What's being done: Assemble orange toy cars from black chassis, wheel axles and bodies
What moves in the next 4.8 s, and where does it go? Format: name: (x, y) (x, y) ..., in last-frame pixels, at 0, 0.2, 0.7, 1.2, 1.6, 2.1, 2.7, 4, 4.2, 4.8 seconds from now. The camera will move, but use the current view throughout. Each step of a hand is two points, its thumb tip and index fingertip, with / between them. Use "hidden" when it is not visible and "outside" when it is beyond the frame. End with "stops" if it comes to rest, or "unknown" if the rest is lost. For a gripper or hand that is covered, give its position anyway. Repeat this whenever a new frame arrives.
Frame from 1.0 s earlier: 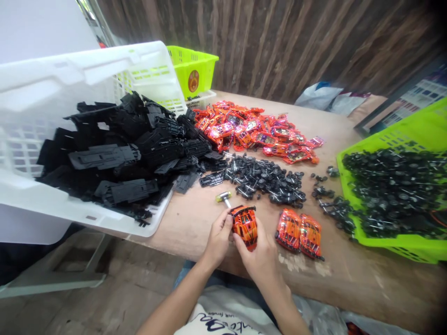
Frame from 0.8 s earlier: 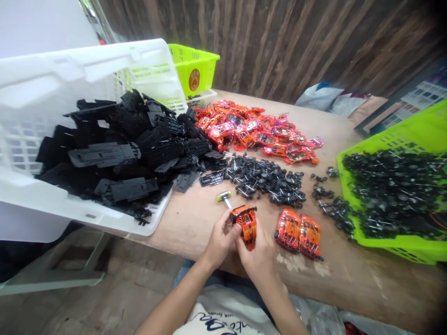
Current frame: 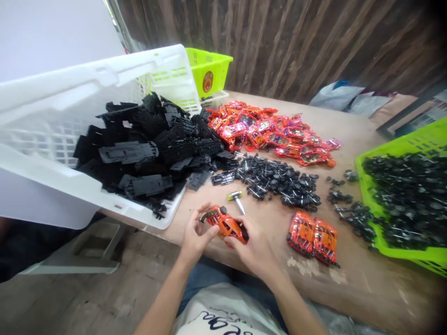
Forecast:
small mallet with black handle: (240, 207) (240, 207) (240, 207) (240, 207) (240, 207) (240, 207) (276, 247) (257, 228) stops
orange toy car: (226, 224) (220, 228) (219, 231) (219, 229) (218, 229) (218, 235) (222, 222) (228, 216) (233, 222) (273, 237)
left hand: (221, 225)/(213, 206) (219, 224)/(213, 208) (219, 226)/(217, 224) (217, 237)/(215, 219) (221, 235)/(218, 229) (222, 233)/(217, 232) (217, 220)/(215, 214) (214, 220)/(214, 214) (222, 225)/(230, 221) (267, 234)/(284, 232)
right hand: (230, 236)/(229, 222) (224, 234)/(221, 227) (231, 239)/(227, 235) (230, 238)/(228, 225) (230, 234)/(225, 234) (230, 217)/(229, 228) (272, 272)/(263, 269) (256, 235)/(260, 213) (243, 242)/(243, 223) (279, 246)/(279, 238)

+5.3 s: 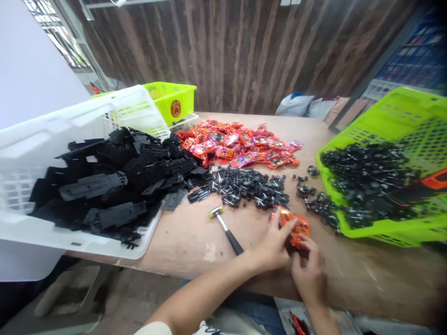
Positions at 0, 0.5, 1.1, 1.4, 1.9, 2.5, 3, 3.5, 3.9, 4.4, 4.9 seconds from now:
orange toy car: (296, 236) (282, 236) stops
black car chassis: hidden hidden (193, 204) (194, 214) (211, 236) (209, 235) (204, 231) (213, 228) (208, 223) (210, 222) (202, 225)
wheel axle: hidden hidden hidden (234, 230) (234, 225) (217, 219) (198, 216) (202, 221) (199, 219) (198, 219) (189, 219)
wheel axle: hidden hidden hidden hidden hidden hidden (239, 202) (230, 206) (219, 223) (222, 225) (212, 230)
left hand: (290, 254)/(300, 221) (199, 199)/(196, 193) (184, 200)/(188, 196) (191, 210)/(203, 208) (215, 233)/(213, 224) (217, 234)/(213, 229) (207, 224)/(202, 217) (214, 224)/(206, 216) (212, 221)/(205, 217) (210, 219)/(204, 216) (200, 219)/(194, 214)
right hand: (296, 252)/(296, 242) (312, 206)/(312, 206) (291, 202)/(292, 202) (238, 228)/(238, 224) (229, 228)/(234, 221) (218, 229)/(216, 213) (239, 203)/(239, 202) (237, 205)/(241, 209) (221, 227)/(222, 230) (219, 237)/(218, 239) (234, 156)/(236, 151)

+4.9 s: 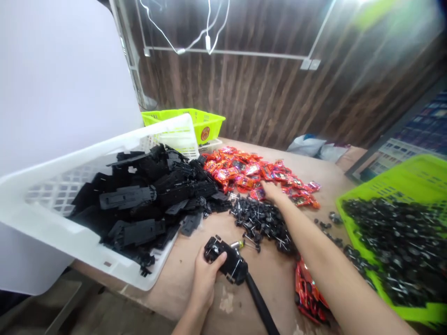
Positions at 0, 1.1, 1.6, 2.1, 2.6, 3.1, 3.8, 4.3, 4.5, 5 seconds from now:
black car chassis: (226, 260) (212, 274) (235, 281) (242, 282) hidden hidden hidden hidden hidden (241, 302)
orange car body: hidden (266, 278) (276, 282) (252, 285) (248, 290) (229, 283) (226, 295) (231, 285) (231, 288) (229, 284)
wheel axle: (213, 248) (208, 253) (229, 259) hidden hidden hidden hidden hidden hidden hidden
wheel axle: (237, 268) (215, 290) (240, 299) hidden hidden hidden hidden hidden hidden hidden
left hand: (226, 252)/(217, 244) (214, 266)/(208, 250) (234, 277)/(226, 257) (245, 291)/(246, 265) (254, 297)/(246, 275) (221, 288)/(216, 265) (222, 287)/(222, 285) (228, 298)/(228, 274) (234, 298)/(233, 292) (241, 290)/(238, 286)
right hand: (259, 186)/(262, 182) (253, 276)/(256, 267) (267, 291)/(280, 263) (249, 302)/(254, 279) (255, 297)/(250, 271) (230, 296)/(228, 276) (237, 305)/(235, 303) (247, 297)/(243, 280) (241, 305)/(236, 291) (255, 273)/(251, 287)

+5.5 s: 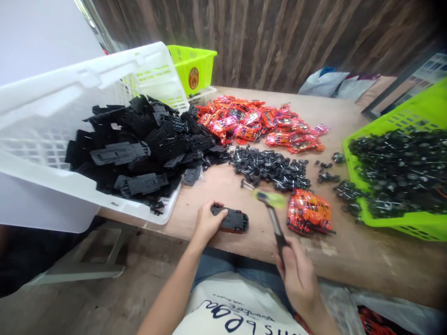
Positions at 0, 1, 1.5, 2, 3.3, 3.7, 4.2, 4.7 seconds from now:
small mallet with black handle: (276, 226) (235, 191) stops
orange car body: (230, 229) (236, 217) (307, 213) (305, 225) stops
black car chassis: hidden hidden hidden hidden (211, 202) (231, 216) (229, 218) (221, 199)
wheel axle: hidden hidden hidden hidden (241, 206) (234, 204) (235, 203) (210, 193)
left hand: (225, 212)/(222, 208) (225, 222)/(237, 211) (299, 214)/(296, 198) (242, 182)/(242, 171) (211, 199)/(208, 194) (234, 218)/(235, 217) (236, 223)/(232, 218) (221, 195)/(214, 191)
right hand: (278, 247)/(269, 246) (243, 222)/(234, 214) (316, 215)/(310, 206) (334, 193)/(334, 194) (236, 214)/(239, 206) (234, 212)/(237, 204) (236, 212)/(236, 194) (247, 191)/(245, 193)

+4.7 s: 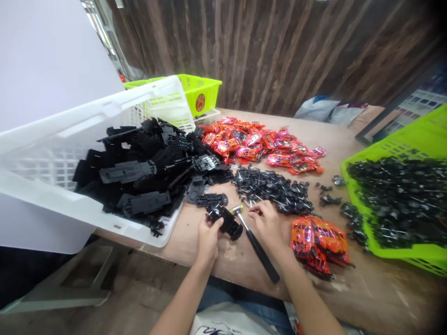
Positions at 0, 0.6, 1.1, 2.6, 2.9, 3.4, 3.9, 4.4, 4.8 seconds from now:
wheel axle: (250, 207) (243, 221) hidden hidden hidden hidden hidden hidden hidden
orange car body: hidden hidden hidden (257, 237) (253, 240) (235, 238) (225, 243) (227, 252) (222, 246)
right hand: (252, 214)/(249, 216) (270, 185)/(267, 182) (279, 156)/(278, 149) (249, 246)/(258, 229) (253, 248)/(254, 227) (235, 244)/(235, 229) (234, 240)/(231, 239) (236, 238)/(231, 245) (234, 251)/(227, 251)

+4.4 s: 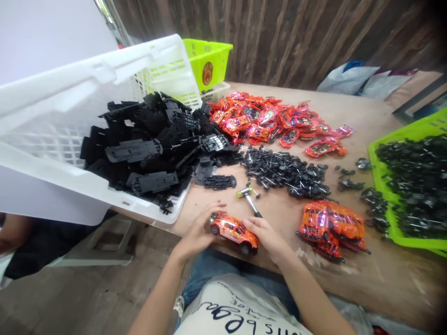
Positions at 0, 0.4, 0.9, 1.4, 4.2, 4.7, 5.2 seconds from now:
small mallet with black handle: (254, 208) (254, 208) (254, 208) (274, 248) (273, 225) stops
batch of orange toy cars: (332, 224) (332, 224) (332, 224) (332, 224) outside hidden hidden
black car chassis: hidden hidden (234, 230) (231, 219) hidden hidden hidden
orange car body: (234, 231) (229, 225) (220, 220) (229, 228) hidden hidden hidden
left hand: (228, 236)/(226, 213) (232, 230)/(228, 225) (229, 219)/(226, 218) (227, 214)/(223, 210) outside (260, 200)/(266, 190) (227, 185)/(223, 185)
right hand: (244, 219)/(238, 224) (241, 231)/(234, 230) (245, 212)/(242, 217) (283, 272)/(271, 277) unknown

